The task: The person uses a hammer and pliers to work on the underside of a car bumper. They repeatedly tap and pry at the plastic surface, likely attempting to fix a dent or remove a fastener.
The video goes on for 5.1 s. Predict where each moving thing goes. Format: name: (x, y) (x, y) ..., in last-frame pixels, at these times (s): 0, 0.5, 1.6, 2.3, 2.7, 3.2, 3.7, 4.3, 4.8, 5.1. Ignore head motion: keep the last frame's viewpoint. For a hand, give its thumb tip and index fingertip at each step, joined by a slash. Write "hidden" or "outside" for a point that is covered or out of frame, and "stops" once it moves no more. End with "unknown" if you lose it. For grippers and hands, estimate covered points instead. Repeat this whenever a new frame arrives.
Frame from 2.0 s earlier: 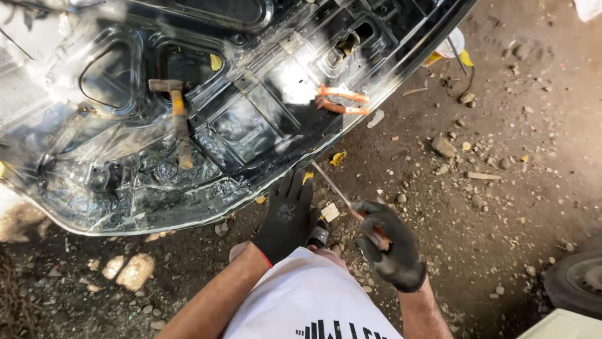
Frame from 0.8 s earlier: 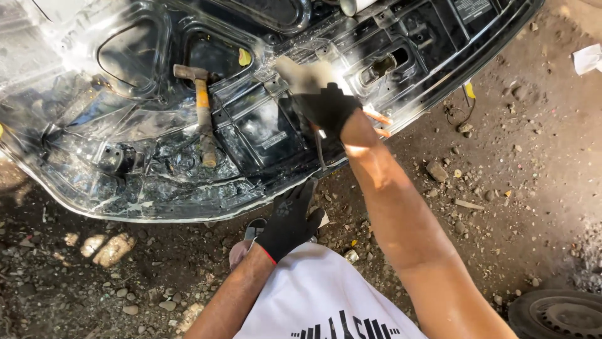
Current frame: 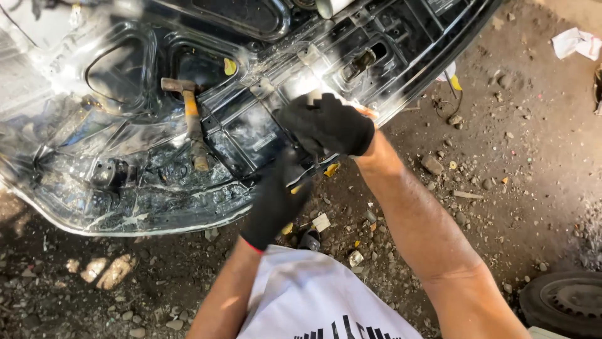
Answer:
long metal pry tool with orange handle: (315, 151) (316, 144) (368, 163) (368, 213) (362, 216) (355, 219) (356, 224) (359, 230) (357, 225) (352, 235)
left hand: (318, 193)/(307, 159) (317, 136)/(329, 129) (363, 171)/(368, 157) (375, 212)/(374, 207) (368, 215)/(382, 195) (362, 219)/(371, 211) (364, 224)/(376, 212) (369, 225)/(366, 219) (366, 225)/(370, 217) (352, 234)/(354, 228)
right hand: (288, 119)/(284, 126) (286, 137)/(299, 134) (372, 169)/(372, 182) (394, 239)/(394, 249) (388, 222)/(369, 229) (359, 239)/(355, 246) (359, 243)/(356, 250) (361, 241)/(355, 248) (361, 243)/(365, 235) (356, 253)/(357, 235)

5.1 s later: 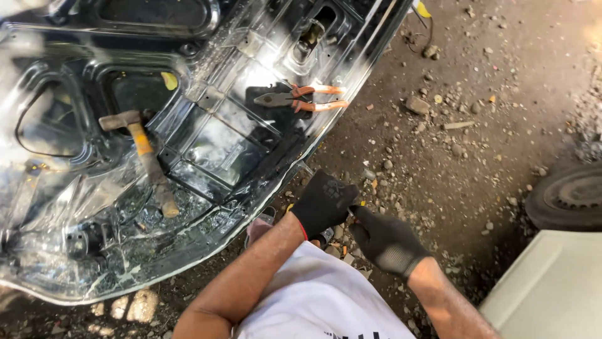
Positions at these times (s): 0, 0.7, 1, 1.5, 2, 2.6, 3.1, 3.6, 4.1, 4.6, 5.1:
long metal pry tool with orange handle: (349, 209) (351, 204) (351, 201) (350, 202) (350, 198) (351, 202) (354, 195) (339, 203) (349, 211) (338, 221) (333, 228)
left hand: (349, 205)/(349, 200) (357, 205)/(360, 191) (360, 204)/(369, 179) (353, 203)/(352, 194) (356, 200)/(355, 192) (358, 195)/(355, 186) (358, 196)/(355, 188) (348, 202)/(347, 194) (360, 203)/(357, 189) (347, 205)/(357, 195) (339, 212)/(353, 204)
right hand: (357, 228)/(353, 208) (360, 217)/(358, 209) (357, 211)/(364, 206) (357, 211)/(362, 206) (353, 208)/(360, 205) (355, 208)/(362, 207) (359, 207)/(360, 205) (341, 213)/(348, 212) (358, 224)/(357, 228) (335, 231)/(338, 244) (330, 237)/(334, 233)

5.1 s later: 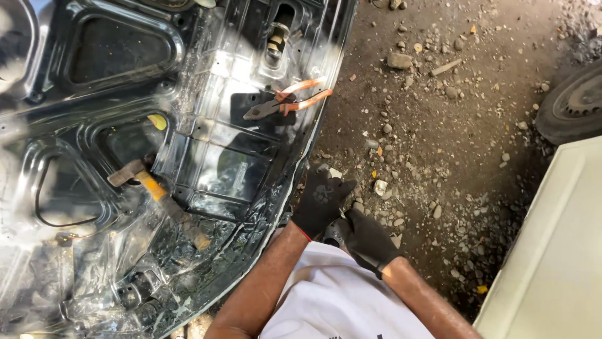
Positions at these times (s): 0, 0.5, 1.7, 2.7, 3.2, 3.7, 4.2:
long metal pry tool with orange handle: (341, 213) (351, 204) (351, 187) (337, 203) (358, 169) (351, 183) (345, 191)
left hand: (343, 195)/(355, 184) (350, 190)/(352, 186) (355, 176)/(355, 169) (343, 191)/(347, 184) (358, 164)/(352, 163) (351, 179)/(353, 166) (345, 177)/(351, 170)
right hand: (340, 222)/(343, 217) (353, 210)/(353, 223) (360, 194)/(356, 208) (340, 211)/(341, 216) (362, 170)/(365, 185) (358, 182)/(352, 198) (345, 202)/(342, 207)

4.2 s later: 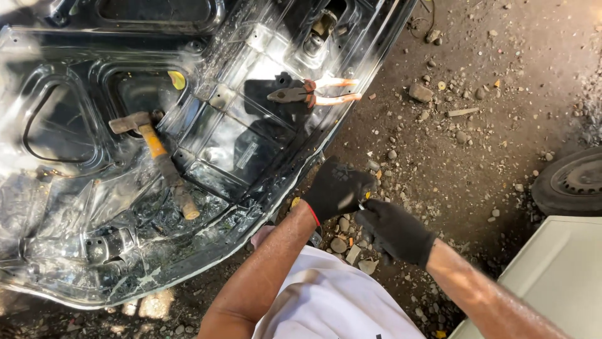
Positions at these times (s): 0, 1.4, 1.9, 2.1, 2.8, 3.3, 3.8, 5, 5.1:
long metal pry tool with orange handle: (360, 205) (373, 188) (381, 175) (378, 181) (382, 169) (391, 161) (393, 189) (357, 197) (358, 199)
left hand: (363, 191)/(370, 186) (371, 188)/(366, 183) (372, 179)/(369, 174) (370, 182)/(368, 176) (382, 174)/(372, 170) (390, 165)/(381, 166) (396, 181)/(394, 181) (358, 193)/(355, 192) (357, 195)/(354, 195)
right hand: (361, 216)/(355, 221) (379, 198)/(382, 196) (386, 185)/(387, 183) (385, 188)/(387, 186) (385, 176)/(396, 173) (399, 165)/(400, 163) (410, 203)/(406, 189) (358, 215)/(353, 217) (365, 223)/(362, 223)

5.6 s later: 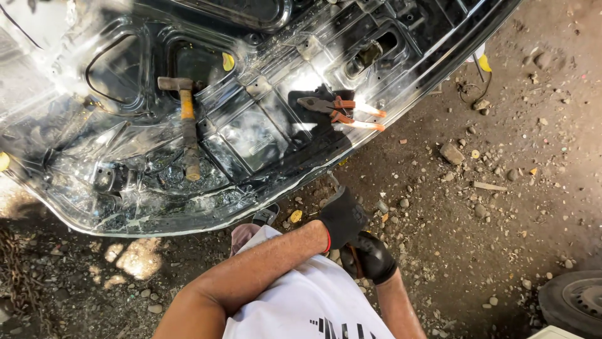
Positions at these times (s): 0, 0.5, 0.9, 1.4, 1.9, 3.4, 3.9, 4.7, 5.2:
long metal pry tool with orange handle: (348, 228) (358, 218) (358, 220) (359, 215) (350, 174) (302, 135) (341, 184) (308, 125) (312, 142)
left hand: (353, 224)/(350, 220) (360, 220)/(358, 216) (361, 218)/(357, 215) (368, 210)/(360, 210) (359, 184)/(367, 161) (309, 152)/(304, 155) (327, 176)/(320, 163) (309, 183)/(308, 176) (308, 180)/(306, 171)
right hand: (354, 234)/(346, 247) (362, 227)/(362, 225) (358, 230)/(359, 228) (359, 228)/(365, 218) (339, 181)/(337, 179) (271, 103)/(276, 114) (355, 211)/(354, 216) (272, 56)/(283, 77) (260, 105)/(265, 110)

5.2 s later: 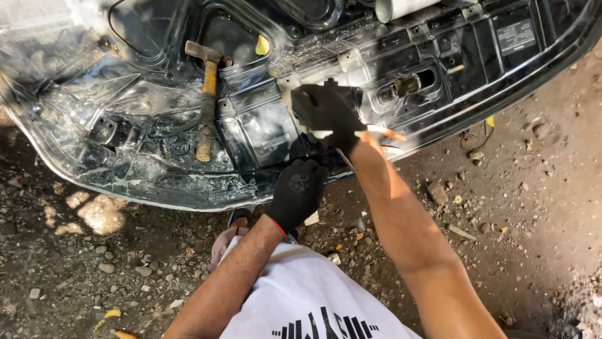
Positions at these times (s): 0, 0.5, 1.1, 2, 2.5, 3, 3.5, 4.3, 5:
long metal pry tool with orange handle: (337, 148) (402, 198) (359, 224) (370, 228) (340, 243) (364, 231) (357, 234) (372, 176) (330, 129)
left hand: (322, 184)/(323, 175) (330, 189)/(330, 170) (334, 184)/(327, 171) (318, 172)/(324, 166) (320, 228)/(339, 211) (345, 224)/(358, 210) (345, 233)/(353, 221) (348, 190)/(349, 167) (327, 187)/(327, 180)
right hand: (296, 100)/(298, 106) (442, 215)/(430, 206) (374, 248)/(370, 233) (379, 239)/(378, 260) (350, 267)/(343, 257) (382, 248)/(375, 243) (369, 256)/(366, 244) (361, 166)/(359, 163) (297, 67)/(312, 93)

